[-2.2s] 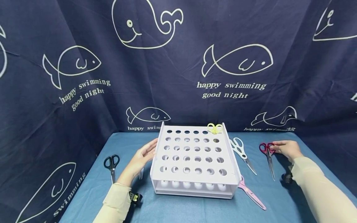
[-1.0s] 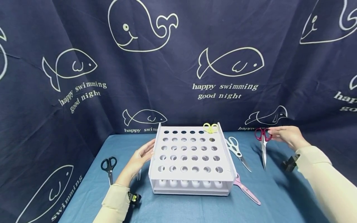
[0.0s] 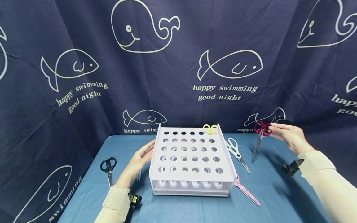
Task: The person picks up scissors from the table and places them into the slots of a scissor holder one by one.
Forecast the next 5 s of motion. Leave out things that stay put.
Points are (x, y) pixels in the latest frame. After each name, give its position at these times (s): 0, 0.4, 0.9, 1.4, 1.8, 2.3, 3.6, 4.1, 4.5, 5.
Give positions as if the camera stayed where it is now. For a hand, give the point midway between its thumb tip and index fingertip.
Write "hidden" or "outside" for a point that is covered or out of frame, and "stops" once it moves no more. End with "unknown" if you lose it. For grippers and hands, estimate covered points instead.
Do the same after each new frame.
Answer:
red-handled scissors: (261, 136) (258, 134) (258, 131) (258, 130) (259, 127) (258, 124) (248, 114) (243, 111) (239, 110) (232, 110)
right hand: (275, 126) (275, 124) (274, 122) (273, 120) (275, 117) (273, 115) (264, 104) (259, 99) (255, 96) (248, 97)

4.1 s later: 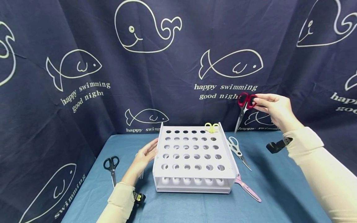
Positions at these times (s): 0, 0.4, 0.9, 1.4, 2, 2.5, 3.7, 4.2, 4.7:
red-handled scissors: (244, 109) (240, 108) (233, 109) (231, 107) (223, 107) (219, 107) (203, 106) (195, 106) (187, 106)
right hand: (260, 97) (256, 95) (248, 96) (247, 95) (236, 94) (231, 94) (215, 94) (206, 94) (197, 94)

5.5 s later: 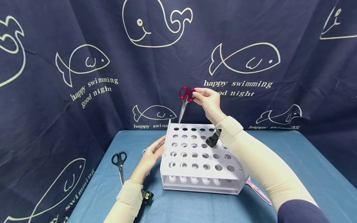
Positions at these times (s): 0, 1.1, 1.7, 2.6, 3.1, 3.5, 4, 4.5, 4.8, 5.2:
red-handled scissors: (185, 102) (178, 107) (178, 109) (179, 116) (178, 120) (178, 122) (177, 125) stops
right hand: (196, 91) (189, 96) (187, 99) (188, 107) (188, 112) (187, 114) (186, 118) stops

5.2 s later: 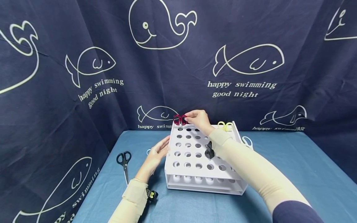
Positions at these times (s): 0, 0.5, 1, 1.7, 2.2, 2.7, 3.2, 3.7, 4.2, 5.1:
right hand: (188, 118) (189, 117) (190, 117) (193, 116) (200, 114) (212, 111) (223, 111) (235, 110) (241, 112) (252, 126)

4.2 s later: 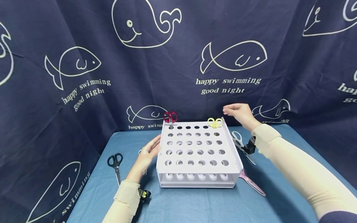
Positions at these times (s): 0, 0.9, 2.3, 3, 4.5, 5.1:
right hand: (229, 108) (240, 121) (243, 132) (242, 134) (239, 135) (240, 136)

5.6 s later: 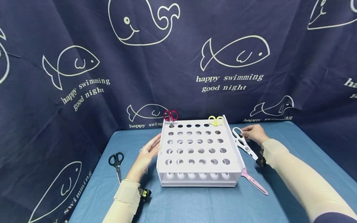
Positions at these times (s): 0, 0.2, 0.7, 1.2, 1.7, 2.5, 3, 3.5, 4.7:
white kitchen scissors: (244, 144) (245, 144) (246, 138) (246, 130) (246, 125) (249, 113) (248, 107) (246, 99) (228, 102)
right hand: (245, 133) (247, 131) (251, 125) (254, 116) (255, 112) (261, 101) (262, 93) (262, 85) (245, 90)

